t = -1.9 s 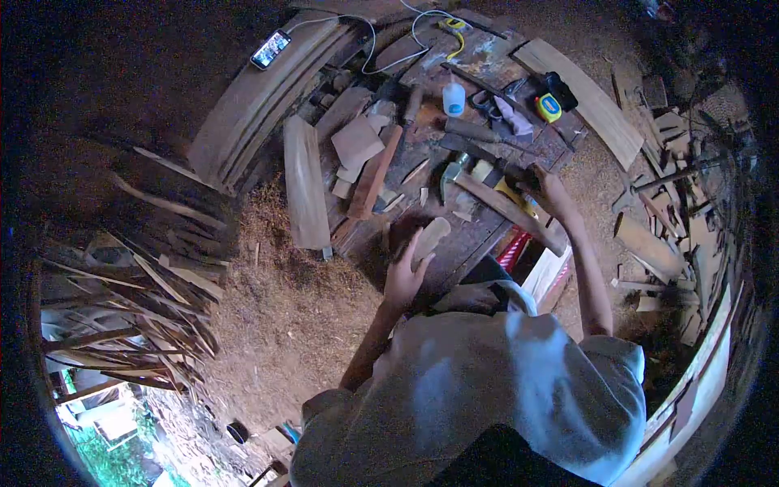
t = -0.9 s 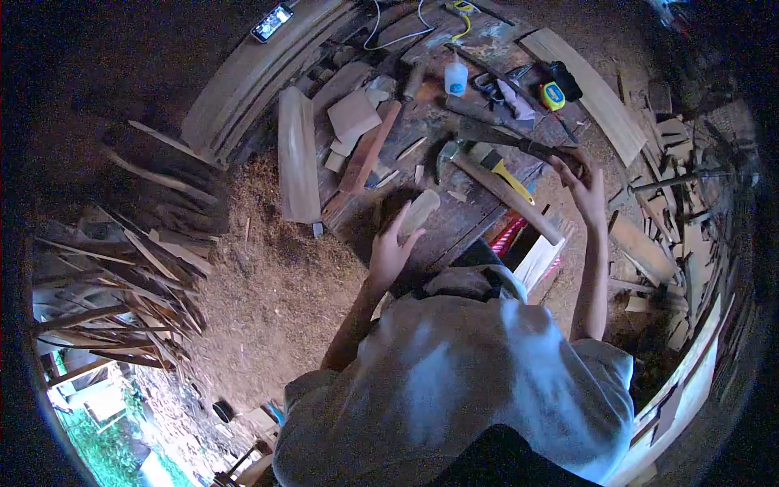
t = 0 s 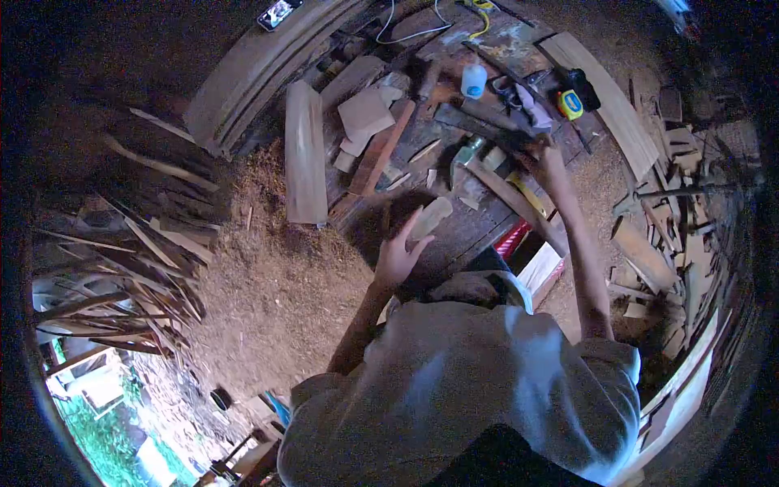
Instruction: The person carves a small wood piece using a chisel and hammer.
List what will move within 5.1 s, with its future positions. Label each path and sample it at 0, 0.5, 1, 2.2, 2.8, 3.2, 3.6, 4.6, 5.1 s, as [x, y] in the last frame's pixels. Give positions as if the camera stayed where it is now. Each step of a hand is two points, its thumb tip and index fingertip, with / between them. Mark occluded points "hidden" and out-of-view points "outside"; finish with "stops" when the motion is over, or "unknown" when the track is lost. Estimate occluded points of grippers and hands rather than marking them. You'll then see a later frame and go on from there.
small wood block workpiece: [430, 219] [429, 220] [427, 220] [445, 216] stops
chisel with thick round pale-ended handle: [425, 93] [425, 93] [431, 75] [539, 209] [528, 202] [530, 204] [523, 207] [496, 211] [547, 230]
left hand: [430, 237]/[418, 208] [425, 237]/[417, 207] [417, 242]/[415, 211] [453, 236]/[434, 207] [450, 237]/[434, 207] [450, 239]/[435, 208] [450, 235]/[434, 205] [442, 240]/[428, 215] [444, 234]/[428, 205]
right hand: [523, 154]/[526, 147] [423, 87]/[437, 64] [417, 67]/[439, 48] [522, 198]/[534, 190] [519, 194]/[529, 180] [520, 196]/[527, 184] [507, 202]/[521, 183] [475, 218]/[499, 188] [547, 218]/[563, 210]

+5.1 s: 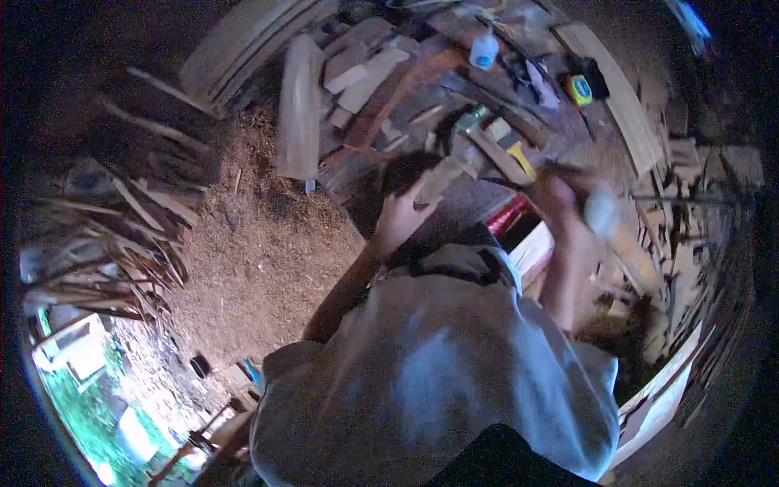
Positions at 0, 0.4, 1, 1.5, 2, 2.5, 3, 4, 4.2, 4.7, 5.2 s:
chisel with thick round pale-ended handle: [554, 195] hidden hidden hidden hidden [646, 323] [525, 183] [503, 187] [496, 180] [501, 156] [512, 161]
right hand: [552, 186]/[570, 180] [494, 129]/[511, 117] [476, 98]/[492, 86] [435, 92]/[450, 82] [423, 90]/[437, 83] [503, 145]/[513, 144] [508, 164]/[520, 169] [489, 168]/[496, 174] [482, 167]/[492, 172] [497, 150]/[502, 150] [567, 122]/[560, 131]

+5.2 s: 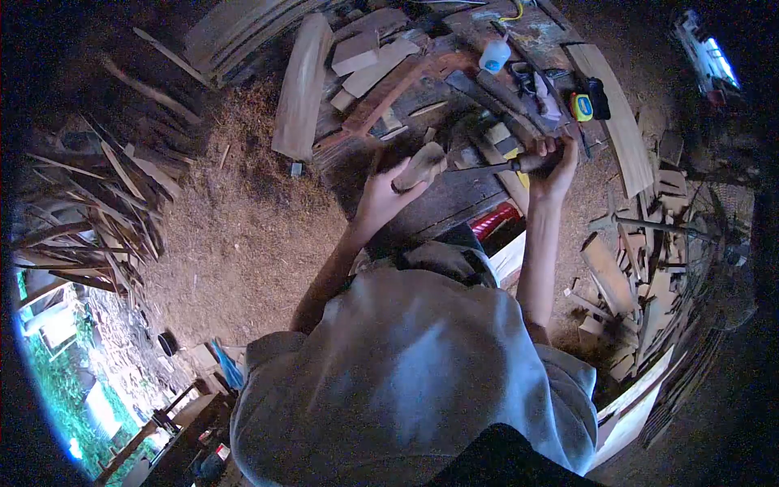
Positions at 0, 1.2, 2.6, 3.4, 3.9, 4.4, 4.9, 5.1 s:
chisel with thick round pale-ended handle: [509, 166] [489, 163] [486, 179] [485, 189] [484, 192] [480, 187] [478, 186] [480, 194]
left hand: [425, 188]/[414, 162] [429, 193]/[415, 166] [431, 197]/[422, 168] [428, 194]/[419, 167] [428, 199]/[420, 176] stops
right hand: [568, 136]/[559, 143] [467, 167]/[478, 157] [472, 191]/[484, 166] [457, 205]/[472, 183] [458, 210]/[476, 178] [454, 203]/[476, 174] [453, 199]/[470, 175] [457, 206]/[464, 187]

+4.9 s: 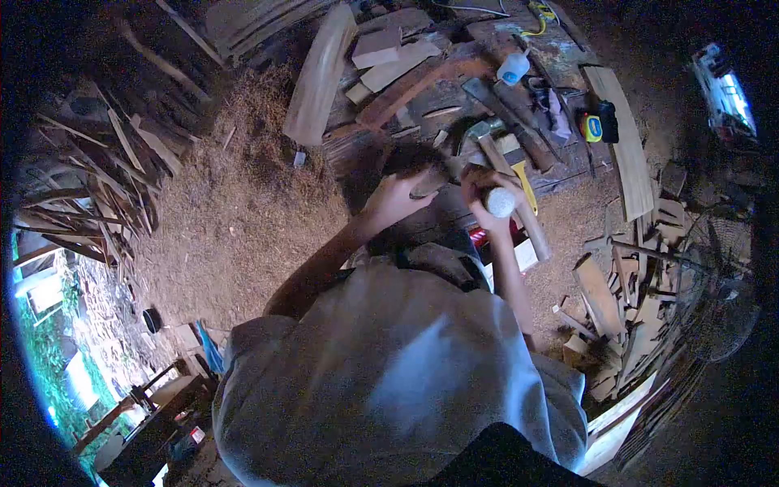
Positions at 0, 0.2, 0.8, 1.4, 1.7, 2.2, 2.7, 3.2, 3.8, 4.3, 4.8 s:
small wood block workpiece: [436, 178] [436, 177] [434, 174] [433, 172] [418, 166] [401, 167] [424, 165] [437, 174] [435, 174] [434, 175] [432, 167]
chisel with thick round pale-ended handle: [483, 192] [485, 200] [469, 194] [471, 189] [461, 161] [496, 235] [500, 229] [502, 206] [494, 208] [494, 205] [483, 195]
left hand: [436, 196]/[431, 174] [433, 198]/[428, 178] [432, 195]/[429, 176] [433, 191]/[428, 173] [425, 183]/[421, 162] [392, 174]/[390, 160] [418, 187]/[407, 156] [437, 195]/[429, 164] [434, 197]/[428, 173] [437, 196]/[429, 171] [427, 180]/[422, 172]
right hand: [458, 202]/[477, 181] [462, 209]/[471, 191] [451, 206]/[464, 183] [448, 199]/[462, 176] [439, 174]/[450, 158] [477, 248]/[489, 216] [503, 242]/[510, 225] [495, 193]/[507, 183] [474, 213]/[495, 193] [486, 197]/[496, 189] [463, 199]/[480, 181]

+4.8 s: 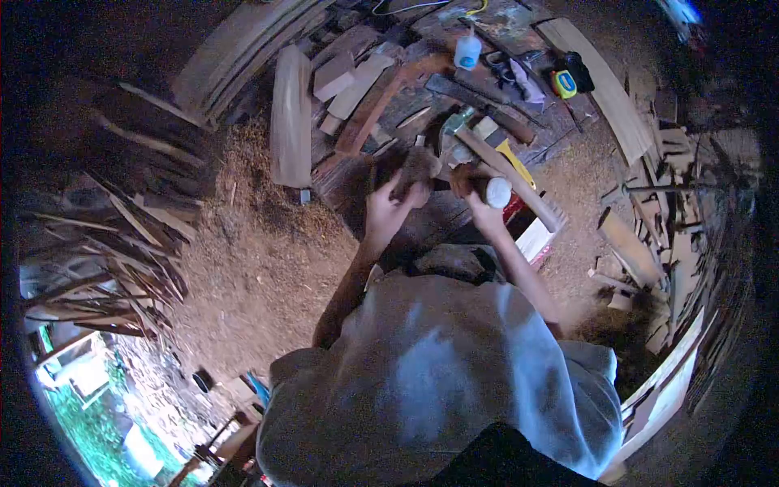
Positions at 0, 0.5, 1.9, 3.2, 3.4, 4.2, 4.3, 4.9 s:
small wood block workpiece: [416, 174] [413, 158] [411, 151] [414, 158] [431, 190] [381, 149] [411, 174] [381, 152]
chisel with thick round pale-ended handle: [476, 185] [485, 230] [453, 205] [450, 204] [459, 184] [430, 207] [436, 184] [429, 207]
left hand: [415, 188]/[409, 181] [388, 161]/[397, 151] [336, 135]/[357, 128] [327, 142]/[351, 147] [386, 165]/[378, 158] [322, 145]/[334, 144] [358, 160]/[372, 160] [317, 150]/[336, 148]
right hand: [457, 194]/[469, 172] [526, 285]/[498, 239] [465, 253]/[463, 209] [464, 255]/[459, 209] [465, 241]/[463, 193] [449, 253]/[441, 209] [450, 240]/[445, 192] [449, 258]/[440, 214]

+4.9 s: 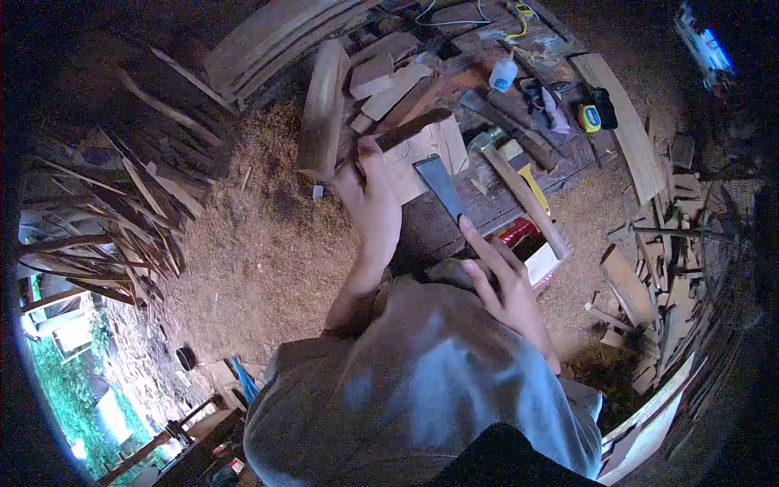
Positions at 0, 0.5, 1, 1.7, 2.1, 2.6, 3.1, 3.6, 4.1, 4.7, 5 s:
small wood block workpiece: [420, 156] [434, 184] [411, 161] [421, 167] [411, 170] [434, 209] [455, 226] [445, 202] [434, 184] [438, 186] [455, 200]
chisel with thick round pale-ended handle: [458, 215] [461, 187] [454, 218] [462, 222] [447, 213] [494, 198] [500, 196] [491, 189] [463, 179] [472, 202] [527, 216]
left hand: [360, 143]/[375, 145] [382, 161]/[395, 162] [357, 144]/[378, 148] [367, 150]/[364, 149] [350, 160]/[363, 159] [403, 174]/[408, 186] [461, 257]/[449, 196] [461, 224]/[441, 178] [446, 192]/[437, 171] [451, 199]/[434, 160] [463, 232]/[446, 160]
right hand: [469, 267]/[468, 223] [466, 239]/[469, 195] [468, 269]/[464, 228] [476, 271]/[471, 229] [463, 263]/[457, 219] [479, 236]/[502, 189] [474, 234]/[504, 196] [476, 218]/[493, 193] [463, 203]/[468, 181] [491, 218]/[480, 215] [550, 270]/[516, 204]

